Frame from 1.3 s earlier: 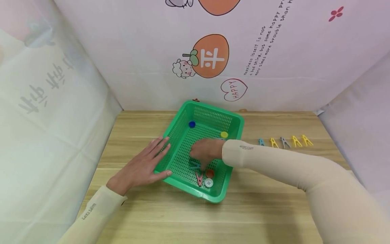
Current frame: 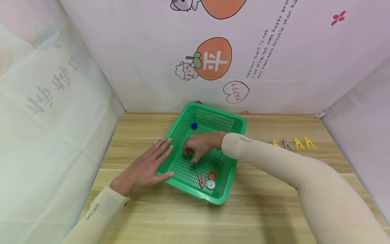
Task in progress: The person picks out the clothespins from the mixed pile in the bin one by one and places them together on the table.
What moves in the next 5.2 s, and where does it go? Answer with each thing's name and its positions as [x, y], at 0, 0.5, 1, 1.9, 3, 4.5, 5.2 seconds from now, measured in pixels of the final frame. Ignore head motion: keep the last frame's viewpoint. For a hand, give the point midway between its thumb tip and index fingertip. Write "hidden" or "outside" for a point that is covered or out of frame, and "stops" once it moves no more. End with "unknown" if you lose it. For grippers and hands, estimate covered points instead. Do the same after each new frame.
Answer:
light blue clothespin: [194, 161] [194, 159] [186, 162] [189, 156] [228, 133] [284, 153] [281, 161]
right hand: [193, 160] [204, 159] [192, 165] [200, 157] [238, 136] [289, 159] [285, 168]

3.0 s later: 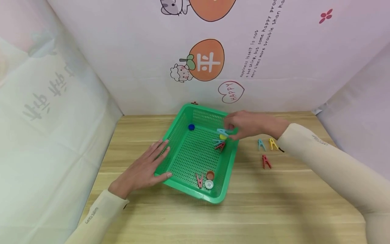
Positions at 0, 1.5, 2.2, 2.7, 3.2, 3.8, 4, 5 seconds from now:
light blue clothespin: [224, 132] [279, 151] [278, 159] stops
right hand: [233, 135] [286, 156] [282, 165] [283, 164] [285, 148] [254, 130] [243, 129] [216, 141]

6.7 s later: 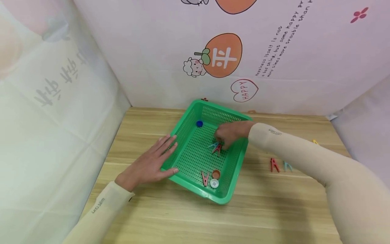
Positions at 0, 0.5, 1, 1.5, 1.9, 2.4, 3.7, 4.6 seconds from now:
red clothespin: [217, 149] [220, 151] [222, 151] [218, 148] [218, 146] [230, 131] [291, 149] [301, 164]
light blue clothespin: [213, 146] [209, 147] [205, 152] stops
right hand: [227, 147] [223, 149] [220, 149] [229, 152] [227, 148] [239, 135] [296, 155] [307, 169]

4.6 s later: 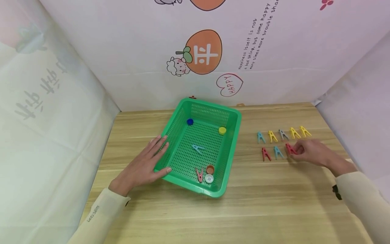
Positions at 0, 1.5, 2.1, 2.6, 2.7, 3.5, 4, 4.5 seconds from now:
right hand: [296, 155] [290, 139] [255, 126] [230, 124] [227, 124] [210, 141] [204, 147] [200, 152]

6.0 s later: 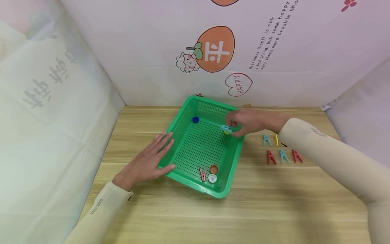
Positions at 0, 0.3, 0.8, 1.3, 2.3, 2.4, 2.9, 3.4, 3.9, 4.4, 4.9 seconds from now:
light blue clothespin: [227, 129] [236, 128] [262, 128] [286, 137] [310, 152] [310, 152] [308, 153] stops
right hand: [235, 132] [245, 131] [268, 133] [292, 142] [315, 158] [315, 158] [312, 159] [316, 146] [289, 131] [254, 129] [226, 144]

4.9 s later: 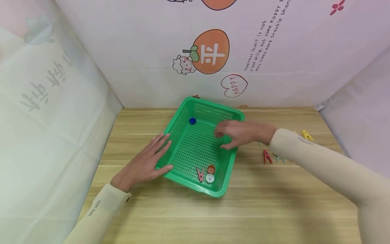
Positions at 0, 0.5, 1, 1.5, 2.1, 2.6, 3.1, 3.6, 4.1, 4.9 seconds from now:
pinkish red clothespin: [200, 174] [200, 174] [200, 174] [200, 174] [201, 176] [200, 165] [211, 146] [235, 133] [264, 128] [309, 136]
right hand: [223, 144] [211, 158] [204, 166] [203, 170] [206, 172] [206, 162] [220, 145] [245, 135] [274, 132] [316, 140]

